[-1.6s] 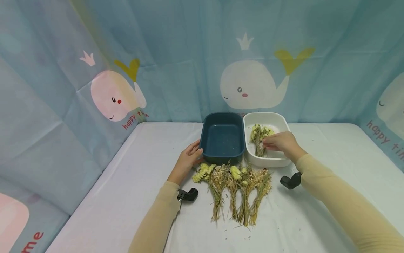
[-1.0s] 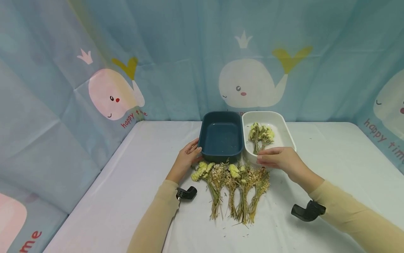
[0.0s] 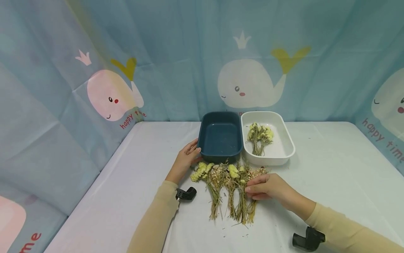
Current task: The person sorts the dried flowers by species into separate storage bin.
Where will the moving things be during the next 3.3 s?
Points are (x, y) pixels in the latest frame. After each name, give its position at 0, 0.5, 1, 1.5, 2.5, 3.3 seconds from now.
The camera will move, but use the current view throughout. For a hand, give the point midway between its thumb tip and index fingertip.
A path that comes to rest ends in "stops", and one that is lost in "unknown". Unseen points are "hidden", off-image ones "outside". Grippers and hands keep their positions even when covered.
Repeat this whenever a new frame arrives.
yellow dried flower bunch with gray sprigs: (238, 183) (238, 183) (238, 184) (238, 184) (253, 164) (265, 136)
right hand: (242, 190) (237, 196) (235, 197) (236, 199) (251, 174) (263, 144)

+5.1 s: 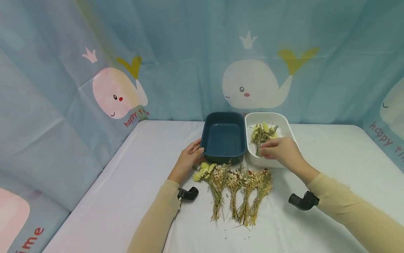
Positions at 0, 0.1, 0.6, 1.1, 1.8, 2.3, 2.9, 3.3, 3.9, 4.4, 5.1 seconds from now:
large yellow dried flower bunch: (210, 180) (210, 180) (210, 180) (210, 180) (210, 180) (210, 180) (209, 180) (209, 180) (217, 181) (238, 169) (258, 143)
right hand: (256, 149) (252, 153) (230, 172) (213, 182) (208, 189) (206, 189) (207, 193) (207, 191) (215, 190) (236, 178) (254, 153)

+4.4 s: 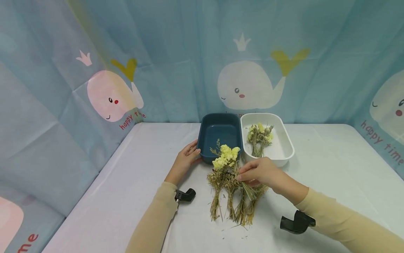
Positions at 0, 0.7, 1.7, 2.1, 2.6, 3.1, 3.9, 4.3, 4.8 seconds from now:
large yellow dried flower bunch: (235, 169) (253, 143) (263, 131) (262, 133) stops
right hand: (233, 178) (250, 153) (260, 135) (258, 137) (253, 145) (257, 146) (262, 164) (263, 183) (261, 195)

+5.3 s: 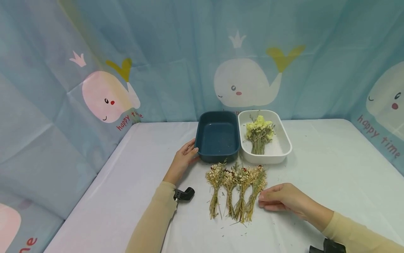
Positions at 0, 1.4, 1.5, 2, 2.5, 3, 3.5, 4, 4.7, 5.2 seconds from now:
beige dried flower bunch: (256, 191) (253, 191) (253, 191) (253, 191) (262, 192) (259, 176) (243, 155) (229, 143) (219, 129) (212, 129)
right hand: (255, 200) (250, 198) (249, 197) (248, 196) (255, 199) (255, 182) (239, 161) (226, 148) (215, 132) (207, 132)

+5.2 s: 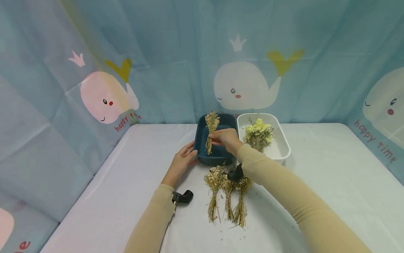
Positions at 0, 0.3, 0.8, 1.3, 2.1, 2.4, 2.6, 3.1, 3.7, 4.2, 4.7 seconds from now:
beige dried flower bunch: (211, 131) (209, 137) (209, 141) stops
right hand: (206, 134) (204, 141) (204, 146) (206, 148) (226, 157) (237, 171) (242, 177) (246, 193) (241, 199) (238, 198) (238, 198)

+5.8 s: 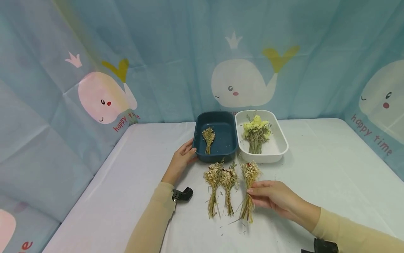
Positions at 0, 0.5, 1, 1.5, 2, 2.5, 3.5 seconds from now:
beige dried flower bunch with red buds: (249, 190) (244, 176) (240, 155) (230, 140) (224, 135) (218, 131) (214, 137)
right hand: (243, 192) (239, 178) (237, 155) (227, 143) (221, 135) (215, 130) (210, 140)

